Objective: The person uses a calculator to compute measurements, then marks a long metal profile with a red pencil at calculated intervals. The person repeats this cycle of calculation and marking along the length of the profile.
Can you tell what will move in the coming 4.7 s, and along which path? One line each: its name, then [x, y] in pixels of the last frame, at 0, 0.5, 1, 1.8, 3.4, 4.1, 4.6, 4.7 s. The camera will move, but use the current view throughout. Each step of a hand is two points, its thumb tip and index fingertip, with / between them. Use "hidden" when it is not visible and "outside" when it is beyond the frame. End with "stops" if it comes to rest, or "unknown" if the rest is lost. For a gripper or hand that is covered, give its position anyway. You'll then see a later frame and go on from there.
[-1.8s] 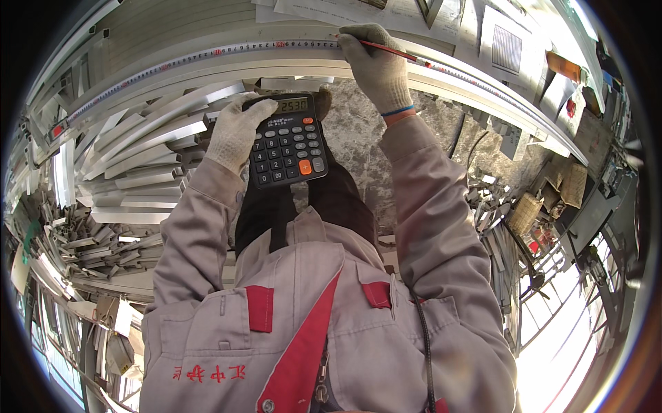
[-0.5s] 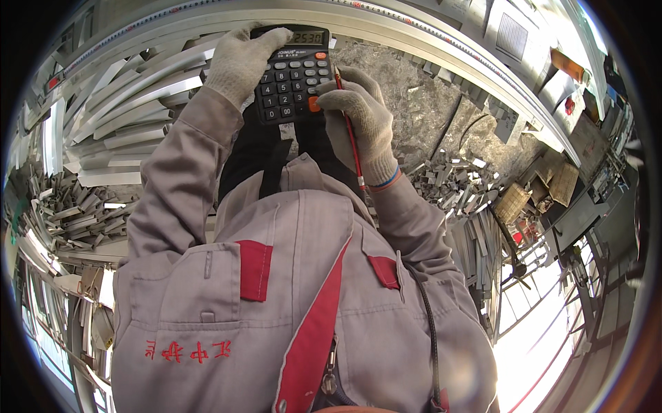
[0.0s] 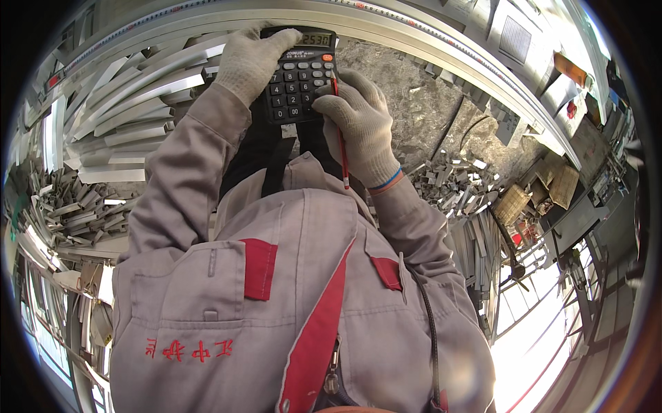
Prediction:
black calculator: [297, 75] [304, 76] [304, 67] [296, 63] [314, 66] [318, 66] stops
red pencil: [341, 132] [319, 131] [327, 134] [369, 131] [470, 42] [465, 25] outside outside
left hand: [296, 32]/[298, 32] [305, 33]/[305, 29] [299, 23]/[301, 21] [287, 22]/[290, 20] [306, 22]/[304, 22] [310, 23]/[310, 22] stops
right hand: [329, 117]/[320, 107] [306, 125]/[294, 114] [312, 127]/[301, 116] [358, 105]/[350, 100] [439, 23]/[434, 17] [432, 13]/[425, 12] outside outside

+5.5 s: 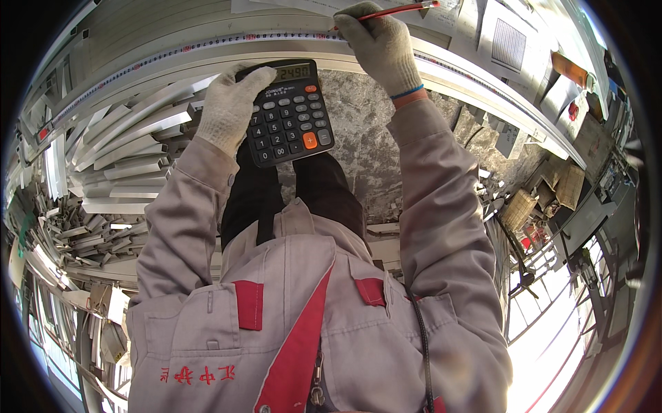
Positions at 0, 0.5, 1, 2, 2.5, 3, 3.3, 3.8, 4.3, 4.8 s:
black calculator: [286, 113] [286, 115] [285, 118] [279, 122] [262, 125] [226, 138] [219, 140] [331, 142] [396, 171] [381, 159]
red pencil: [385, 12] [387, 15] [396, 18] [392, 43] [406, 91] [354, 226] [371, 253] [440, 250] [460, 239] [443, 252]
left hand: [271, 71]/[271, 66] [273, 73]/[270, 71] [267, 77]/[266, 74] [262, 79]/[262, 75] [239, 85]/[239, 79] [197, 104]/[202, 97] [186, 100]/[196, 93] [305, 66]/[296, 54] [405, 107]/[391, 98] [396, 93]/[387, 76]
right hand: [342, 17]/[346, 22] [341, 19]/[345, 22] [348, 15]/[347, 17] [348, 31]/[350, 26] [363, 61]/[358, 48] [330, 197]/[325, 184] [346, 221]/[340, 210] [424, 219]/[432, 242] [441, 214]/[451, 238] [427, 229]/[431, 254]

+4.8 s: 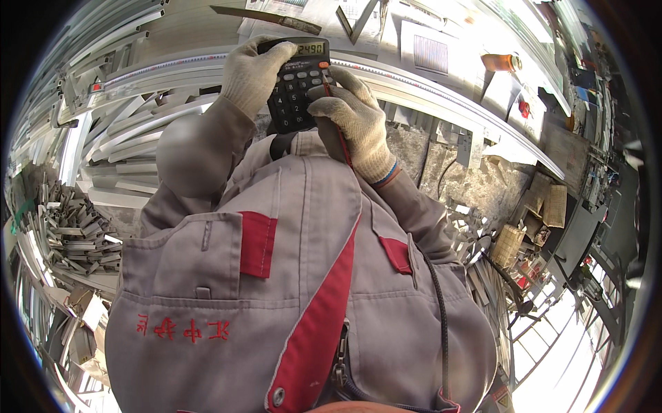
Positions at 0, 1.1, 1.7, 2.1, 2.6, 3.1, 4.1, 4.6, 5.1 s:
black calculator: [296, 85] [268, 80] [274, 90] [274, 98] [272, 108] [278, 108] [285, 107] [286, 110] [283, 113]
red pencil: [338, 124] [331, 142] [331, 145] [373, 135] [390, 110] [390, 79] [392, 68] [356, 54] [347, 48]
left hand: [291, 45]/[293, 46] [254, 42]/[256, 43] [264, 51]/[266, 53] [269, 64]/[271, 65] [268, 78]/[268, 78] [274, 78]/[273, 80] [281, 78]/[281, 82] [281, 80]/[282, 83] [279, 84]/[280, 86]
right hand: [324, 112]/[319, 109] [311, 120]/[305, 116] [317, 123]/[309, 117] [355, 115]/[352, 99] [366, 91]/[364, 80] [363, 69]/[363, 66] [369, 63]/[365, 63] [328, 56]/[326, 55] [320, 53]/[321, 54]

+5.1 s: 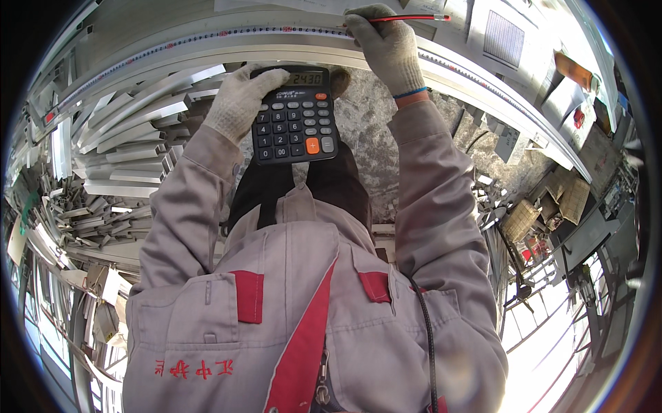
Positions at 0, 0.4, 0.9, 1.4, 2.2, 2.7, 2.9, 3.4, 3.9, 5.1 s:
black calculator: [293, 115] [293, 115] [292, 116] [291, 118] [272, 141] [248, 140] [238, 133] [211, 137] [191, 139] [244, 169]
red pencil: [397, 18] [394, 20] [393, 20] [399, 24] [405, 29] [418, 131] [402, 177] [384, 214] [384, 222] [326, 265]
left hand: [283, 72]/[286, 70] [285, 73]/[287, 72] [284, 76]/[287, 74] [282, 78]/[284, 75] [262, 102]/[264, 100] [230, 100]/[234, 95] [217, 98]/[221, 92] [179, 103]/[186, 97] [157, 110]/[163, 104] [201, 115]/[217, 95]
right hand: [351, 20]/[352, 21] [349, 22]/[352, 21] [348, 22]/[352, 21] [353, 19]/[351, 16] [367, 14]/[361, 4] [395, 103]/[388, 85] [377, 146]/[370, 125] [353, 183]/[348, 158] [359, 189]/[354, 168] [302, 233]/[289, 259]

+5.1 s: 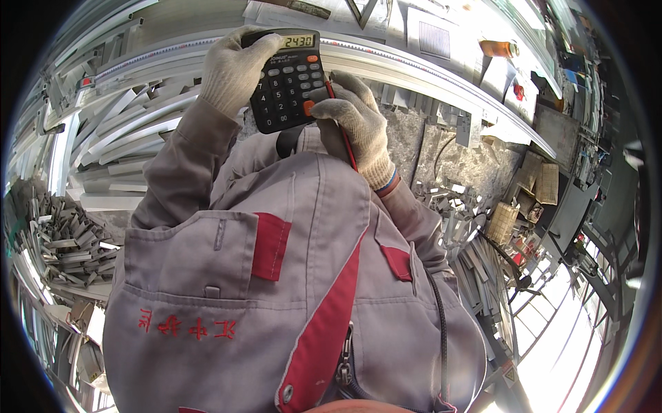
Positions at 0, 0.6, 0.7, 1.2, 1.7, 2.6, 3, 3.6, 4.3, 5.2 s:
black calculator: [286, 81] [291, 74] [293, 74] [290, 78] [276, 93] [300, 79] [298, 77] [292, 78] [295, 85] [294, 89]
red pencil: [342, 128] [343, 119] [341, 118] [345, 121] [345, 117] [326, 109] [322, 106] [349, 116] [370, 120] [401, 55]
left hand: [278, 37]/[279, 39] [285, 33]/[288, 35] [288, 34]/[290, 35] [285, 40]/[286, 40] [265, 57]/[266, 58] [300, 41]/[302, 43] [298, 41]/[298, 41] [283, 43]/[284, 44] [285, 51]/[286, 53] [287, 57]/[284, 60]
right hand: [323, 112]/[320, 111] [322, 111]/[320, 101] [321, 112]/[319, 102] [328, 106]/[325, 101] [328, 106]/[326, 103] [307, 117]/[304, 108] [305, 114]/[301, 104] [327, 107]/[325, 102] [356, 103]/[349, 95] [376, 50]/[373, 47]

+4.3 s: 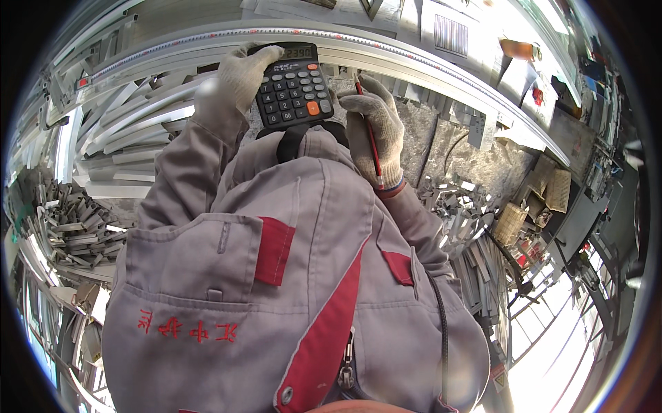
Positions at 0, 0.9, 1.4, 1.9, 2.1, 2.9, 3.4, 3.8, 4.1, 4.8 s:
black calculator: [291, 86] [291, 88] [293, 88] [299, 90] [297, 93] [296, 98] [293, 99] [289, 103] [286, 107] [278, 108]
red pencil: [368, 129] [412, 52] [397, 36] [377, 27] [376, 27] [376, 28] [382, 32] [372, 40] [368, 40] [381, 37]
left hand: [279, 48]/[282, 50] [284, 53]/[282, 56] [290, 55]/[290, 56] [297, 57]/[294, 61] [296, 61]/[292, 64] [294, 66]/[292, 67] [289, 67]/[286, 69] [285, 70]/[282, 72] [281, 75]/[278, 76] [271, 77]/[270, 77]
right hand: [354, 109]/[346, 102] [384, 45]/[382, 41] [371, 32]/[368, 32] [352, 29]/[351, 33] [350, 28]/[351, 31] [349, 29]/[351, 31] [354, 28]/[351, 26] [342, 33]/[343, 31] [341, 32]/[342, 30] [352, 28]/[351, 28]

